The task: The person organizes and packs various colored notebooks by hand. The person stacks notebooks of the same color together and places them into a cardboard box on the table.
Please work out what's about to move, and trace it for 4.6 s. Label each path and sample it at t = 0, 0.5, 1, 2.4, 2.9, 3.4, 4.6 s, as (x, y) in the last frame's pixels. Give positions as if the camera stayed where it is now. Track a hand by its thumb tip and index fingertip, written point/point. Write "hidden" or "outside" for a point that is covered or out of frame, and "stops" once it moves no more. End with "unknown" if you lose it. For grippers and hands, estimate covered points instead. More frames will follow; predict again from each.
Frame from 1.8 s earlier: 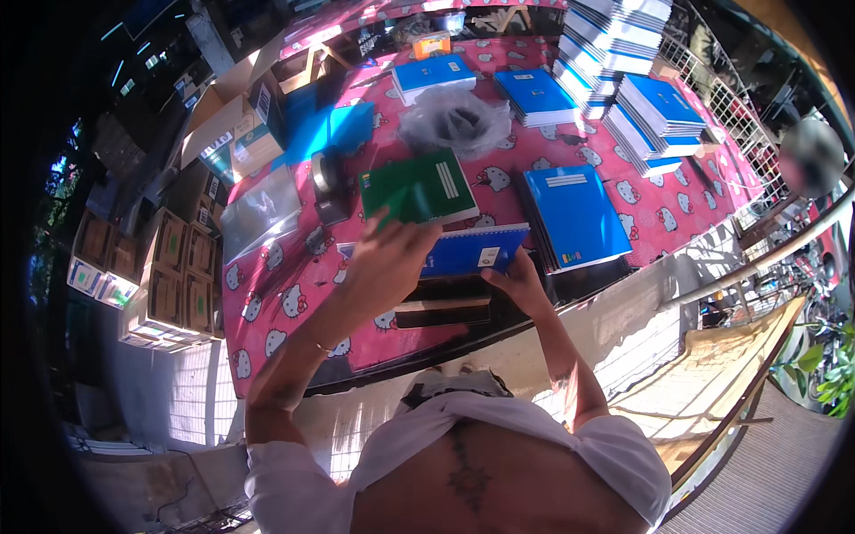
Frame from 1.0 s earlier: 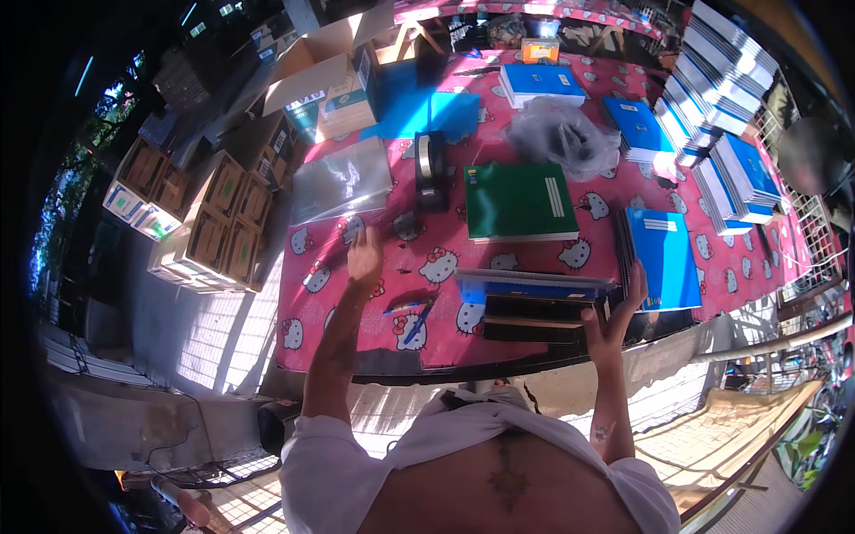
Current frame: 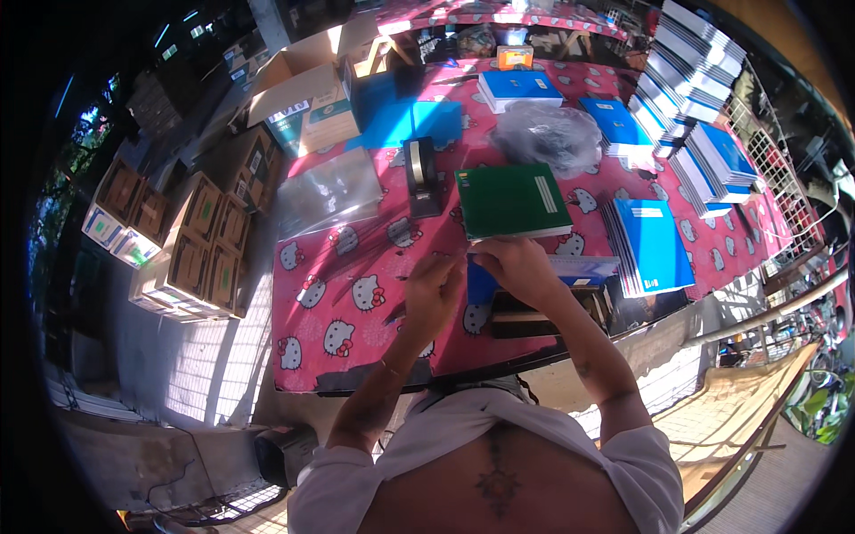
dark blue notebook: (554, 271) (558, 273) (557, 271) (558, 271) (561, 273) (528, 273) (548, 278)
clear spiral coil: (434, 259) (433, 244) (437, 244) (440, 250) (453, 250) (469, 252) (487, 261)
left hand: (461, 266)/(460, 251) (457, 256)/(451, 246) (470, 265)/(471, 246) (495, 269)/(474, 230) (501, 277)/(472, 232) (507, 276)/(494, 243) (533, 277)/(525, 258)
right hand: (480, 259)/(480, 251) (481, 263)/(476, 250) (482, 267)/(481, 257) (500, 263)/(490, 251) (499, 270)/(494, 249) (540, 269)/(535, 256) (571, 292)/(568, 252)

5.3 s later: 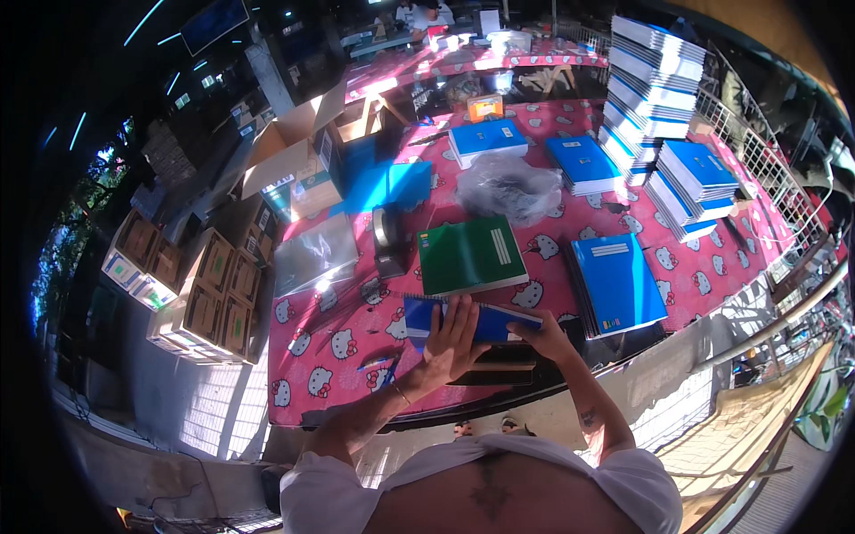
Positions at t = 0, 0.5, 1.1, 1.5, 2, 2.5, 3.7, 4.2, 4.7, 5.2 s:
dark blue notebook: (481, 322) (475, 325) (443, 321) (438, 327) (441, 330) (455, 329) (617, 282) stops
green notebook: (470, 255) (470, 255) (470, 255) (470, 255) (470, 255) (470, 255) (468, 251) (485, 247) (533, 320) (482, 335)
clear spiral coil: (452, 300) (456, 306) (461, 305) (464, 313) (466, 316) hidden hidden hidden hidden hidden
left hand: (485, 342)/(469, 304) (494, 309)/(468, 269) (518, 342)/(503, 297) (527, 328)/(513, 288) (517, 325)/(513, 318) (507, 334)/(508, 321) (517, 283)/(527, 268) (469, 231)/(475, 220) (513, 309)/(525, 295) (427, 348)/(420, 323)
right hand: (509, 331)/(504, 313) (506, 331)/(498, 313) (503, 331)/(497, 308) (512, 334)/(506, 307) (534, 325)/(535, 321) (535, 333)/(541, 325) (657, 331)/(683, 309) (556, 292)/(579, 259) (534, 343)/(537, 327) (513, 349)/(537, 320)

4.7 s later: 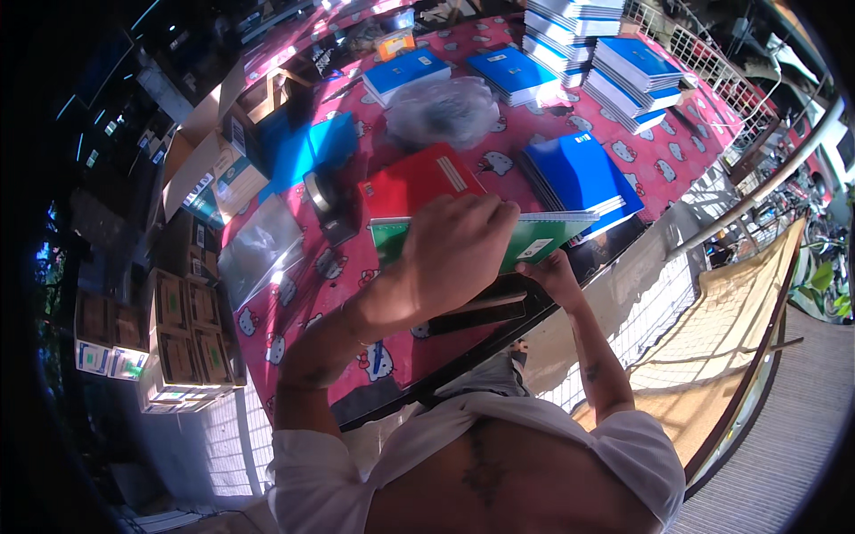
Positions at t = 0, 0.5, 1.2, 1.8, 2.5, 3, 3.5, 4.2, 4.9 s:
green notebook: (514, 240) (463, 273) (487, 256) (489, 253) (489, 251) (493, 253) (449, 266) stops
clear spiral coil: hidden hidden (336, 286) (352, 287) (340, 290) (339, 295) (348, 276) (379, 272) (373, 268)
left hand: (498, 232)/(507, 213) (408, 307)/(390, 282) (355, 293)/(351, 276) (382, 285)/(374, 276) (391, 278)/(386, 258) (393, 281)/(387, 265) (408, 268)/(399, 249) (444, 294)/(409, 260) (437, 254)/(392, 217)
right hand: (519, 266)/(517, 247) (498, 278)/(513, 240) (397, 275)/(392, 267) (396, 275)/(394, 264) (405, 276)/(397, 264) (408, 279)/(399, 266) (431, 259)/(417, 248) (439, 260)/(427, 248) (460, 255)/(451, 240)

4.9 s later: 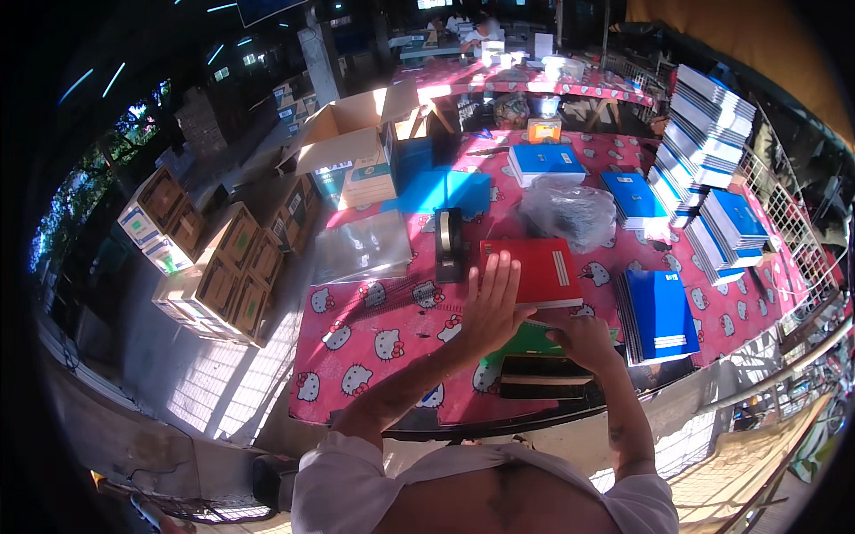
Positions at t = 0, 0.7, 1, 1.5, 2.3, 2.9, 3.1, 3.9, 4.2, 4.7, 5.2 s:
green notebook: (534, 339) (543, 340) (557, 348) (533, 337) (528, 336) (521, 336) (518, 332) (686, 290) (685, 303) (654, 324) (656, 311)
clear spiral coil: (474, 315) (489, 316) (501, 328) (523, 319) (535, 321) (539, 327) (538, 326) (683, 284) (724, 306) (688, 312) hidden
left hand: (531, 327)/(509, 282) (545, 380)/(545, 340) (553, 351)/(548, 319) (547, 388)/(555, 351) (573, 392)/(585, 349) (594, 351)/(589, 344) (594, 349)/(586, 344) (710, 252)/(710, 231) (695, 260)/(701, 235) (661, 306)/(664, 283) (529, 308)/(534, 292)
right hand: (549, 335)/(546, 320) (579, 334)/(591, 295) (578, 354)/(574, 337) (574, 351)/(573, 334) (573, 349)/(573, 328) (609, 354)/(604, 344) (610, 353)/(604, 348) (693, 333)/(701, 285) (717, 290)/(704, 289) (681, 334)/(686, 320) (648, 344)/(661, 317)

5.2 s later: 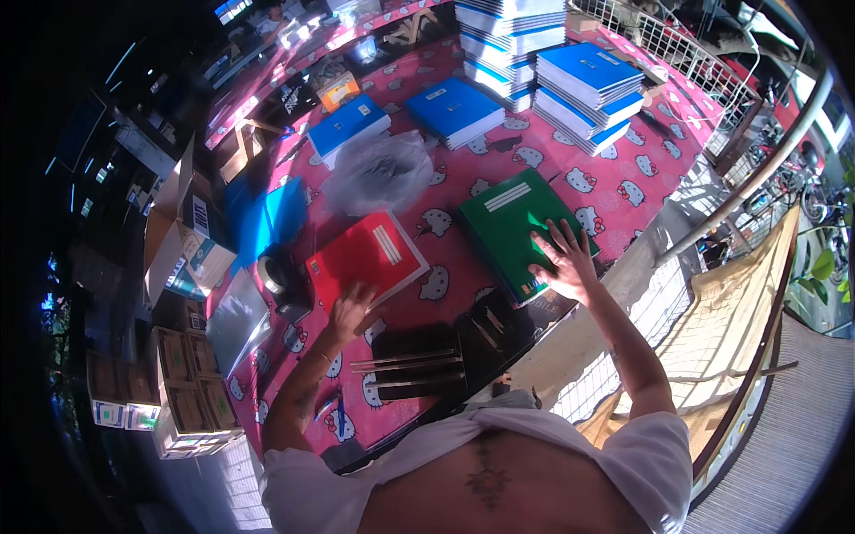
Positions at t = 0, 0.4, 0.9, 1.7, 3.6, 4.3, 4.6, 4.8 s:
red notebook: (366, 263) (366, 260) (347, 247) (361, 257) (422, 339) (396, 349) (399, 358) (405, 352)
clear spiral coil: hidden hidden hidden hidden hidden (273, 349) (262, 347) (288, 360)
left hand: (381, 301)/(377, 282) (374, 284)/(377, 275) (298, 220)/(301, 210) (370, 280)/(371, 274) (388, 369)/(370, 333) (286, 351)/(280, 348) (276, 341)/(268, 333) (298, 366)/(301, 359)
right hand: (532, 271)/(535, 234) (465, 293)/(465, 252) (434, 282)/(429, 257) (419, 268)/(414, 264) (452, 346)/(468, 307) (429, 359)/(461, 304) (343, 384)/(327, 362) (338, 359)/(329, 351)

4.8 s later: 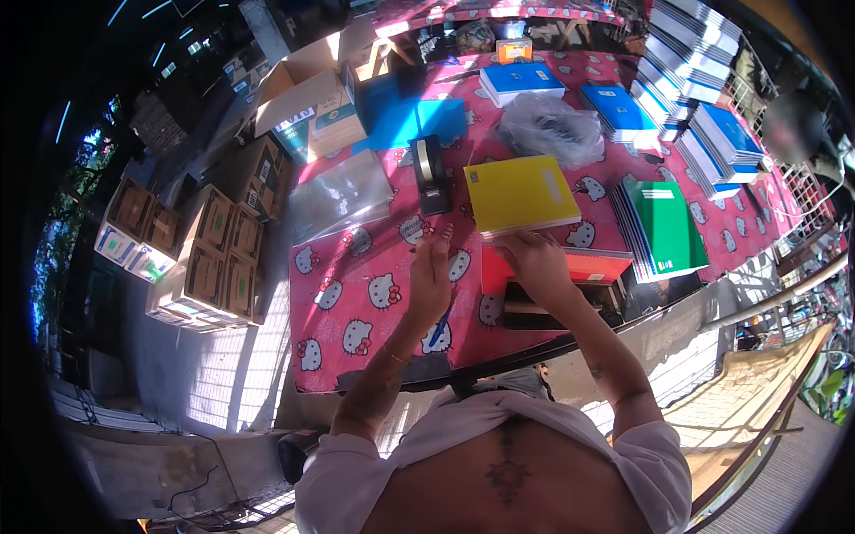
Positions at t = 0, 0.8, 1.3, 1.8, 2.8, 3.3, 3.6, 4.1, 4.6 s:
red notebook: (574, 268) (578, 266) (578, 267) (578, 266) (590, 268) (545, 260) (544, 264) (544, 265) (553, 272)
clear spiral coil: (434, 236) (448, 246) (445, 240) (439, 241) (462, 239) (480, 240) (481, 243) (485, 242) (500, 254)
left hand: (447, 246)/(446, 242) (473, 258)/(472, 246) (472, 249)/(462, 249) (486, 253)/(487, 238) (516, 275)/(491, 231) (518, 293)/(509, 254) (528, 272)/(512, 229) (535, 269)/(511, 222) (550, 294)/(538, 247)
right hand: (502, 252)/(500, 240) (503, 246)/(497, 236) (501, 251)/(498, 242) (503, 255)/(500, 243) (525, 251)/(517, 241) (555, 251)/(546, 231) (556, 259)/(548, 244) (554, 257)/(541, 240) (581, 262)/(590, 213)

